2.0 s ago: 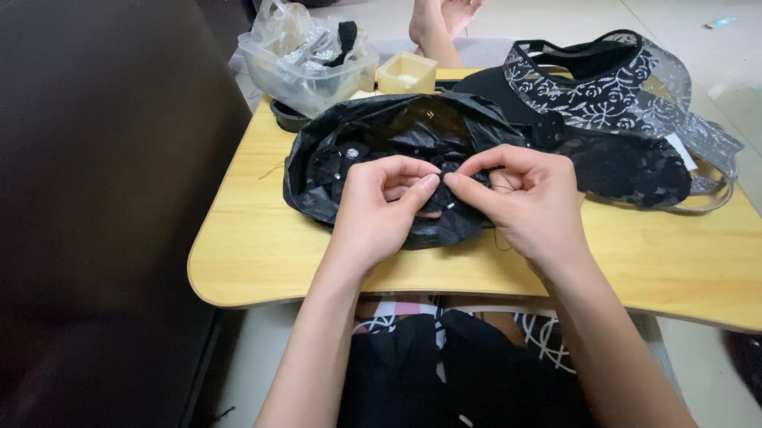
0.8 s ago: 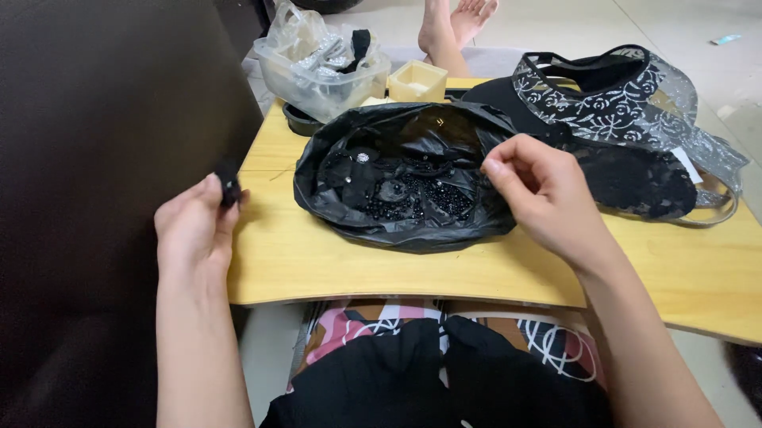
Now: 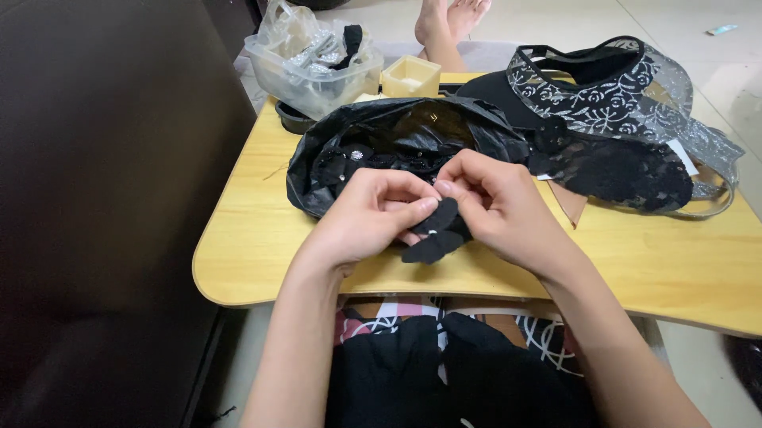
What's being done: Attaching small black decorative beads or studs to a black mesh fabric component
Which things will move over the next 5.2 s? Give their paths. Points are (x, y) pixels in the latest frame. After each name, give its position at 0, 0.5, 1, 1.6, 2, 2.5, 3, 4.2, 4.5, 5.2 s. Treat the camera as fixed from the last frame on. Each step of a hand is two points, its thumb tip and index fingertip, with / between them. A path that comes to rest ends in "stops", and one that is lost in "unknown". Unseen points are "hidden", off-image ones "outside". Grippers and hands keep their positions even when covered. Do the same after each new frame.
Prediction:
black fabric flower piece: (435, 231) (380, 190) (409, 212) (408, 221) (418, 225) (417, 236) (415, 228) (408, 192) (418, 195) (420, 196)
left hand: (436, 206)/(443, 199) (370, 167)/(373, 162) (405, 191)/(409, 181) (400, 199)/(402, 190) (411, 200)/(415, 189) (413, 210)/(417, 202) (408, 204)/(414, 194) (391, 166)/(395, 160) (405, 163)/(411, 155) (408, 163)/(412, 154)
right hand: (445, 185)/(439, 193) (443, 173)/(436, 175) (417, 189)/(394, 173) (442, 182)/(444, 176) (433, 192)/(424, 174) (422, 212)/(414, 214) (448, 172)/(446, 194) (440, 171)/(429, 164) (424, 183)/(410, 181) (428, 182)/(411, 177)

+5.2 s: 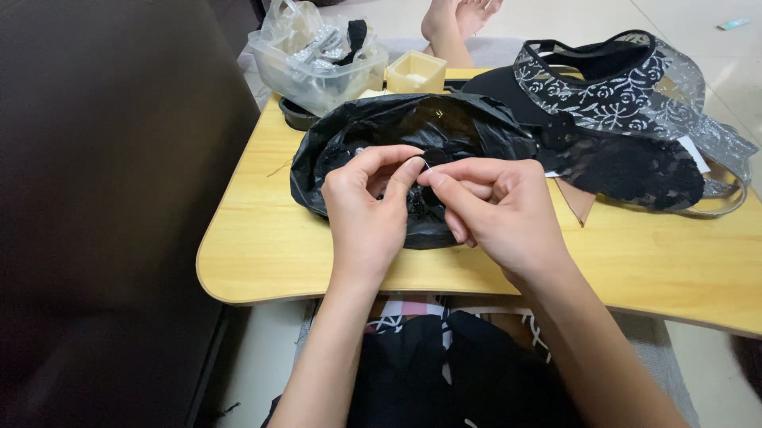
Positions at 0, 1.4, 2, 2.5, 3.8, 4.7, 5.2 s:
black fabric flower piece: (427, 194) (428, 194) (436, 211) (425, 206) (381, 200) (417, 211) (422, 212)
left hand: (416, 160)/(420, 151) (416, 159)/(418, 148) (428, 169)/(436, 167) (418, 166)/(427, 164) (376, 175)/(377, 165) (415, 187)/(415, 178) (419, 186)/(421, 176)
right hand: (436, 180)/(419, 175) (436, 179)/(420, 177) (444, 184)/(430, 189) (429, 177)/(422, 183) (603, 115)/(586, 131) (437, 183)/(426, 183) (436, 196)/(434, 192)

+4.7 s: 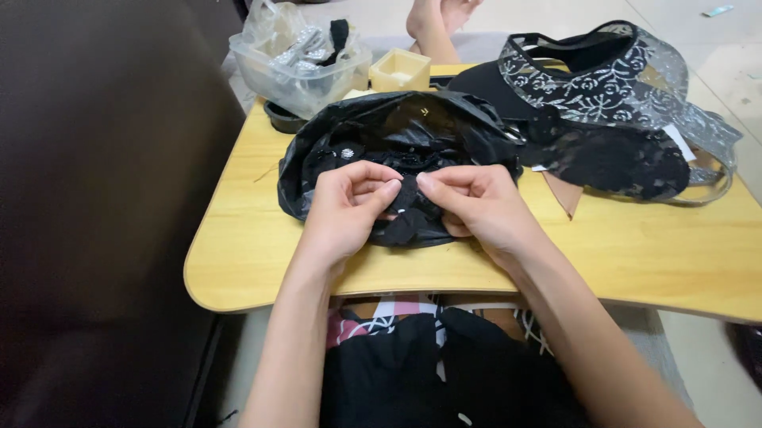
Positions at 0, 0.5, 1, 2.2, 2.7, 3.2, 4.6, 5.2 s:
right hand: (421, 181)/(410, 181) (421, 194)/(420, 189) (415, 195)/(416, 195) (427, 186)/(427, 197) (427, 185)/(428, 198) (428, 185)/(430, 199) (430, 180)/(431, 194) (429, 179)/(431, 193)

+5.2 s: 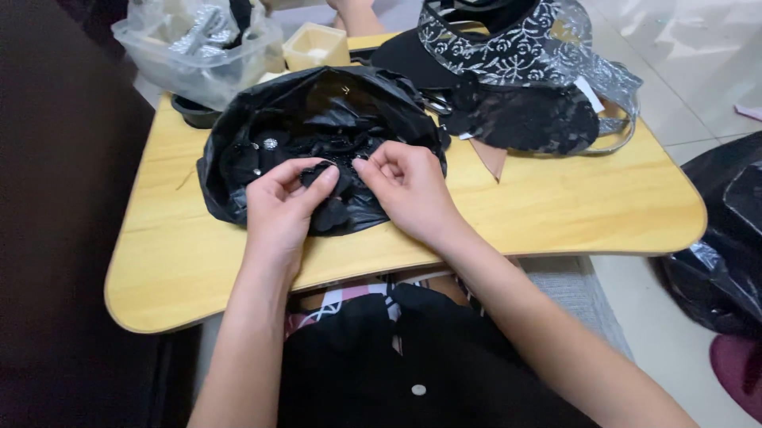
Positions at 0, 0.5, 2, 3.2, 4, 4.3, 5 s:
black fabric flower piece: (327, 201) (331, 199) (330, 194) (334, 202) (198, 183) (186, 209) (313, 184)
left hand: (335, 170)/(326, 158) (336, 170)/(329, 159) (333, 166)/(326, 156) (344, 166)/(343, 161) (186, 133)/(201, 129) (174, 171)/(188, 173) (317, 140)/(314, 138)
right hand: (360, 164)/(365, 178) (364, 165)/(367, 178) (358, 169)/(362, 183) (364, 157)/(366, 175) (379, 170)/(391, 166) (383, 177)/(392, 171) (383, 158)/(387, 160)

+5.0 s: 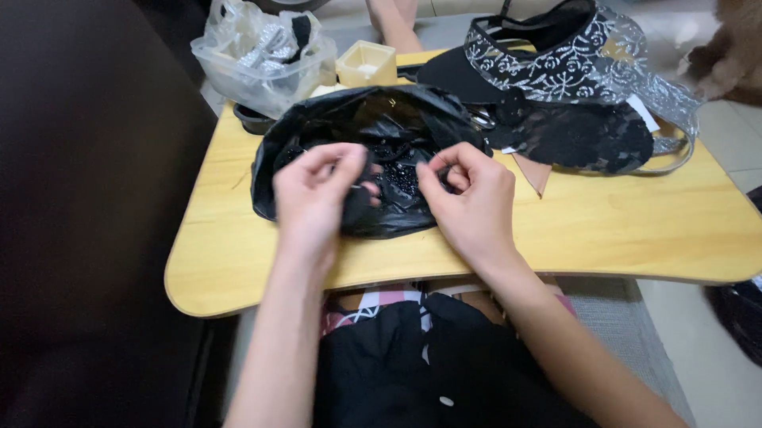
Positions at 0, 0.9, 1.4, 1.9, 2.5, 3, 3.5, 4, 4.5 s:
black fabric flower piece: (357, 193) (391, 198) (382, 200) (378, 200) (379, 204) (373, 202) stops
left hand: (364, 151)/(360, 149) (395, 160)/(395, 158) (388, 166)/(385, 164) (389, 169)/(388, 173) (396, 168)/(399, 177) (384, 159)/(392, 167) (379, 153)/(387, 162) stops
right hand: (425, 170)/(429, 172) (410, 162)/(407, 188) (417, 165)/(417, 184) (418, 165)/(421, 187) (416, 170)/(419, 193) (414, 171)/(417, 193) stops

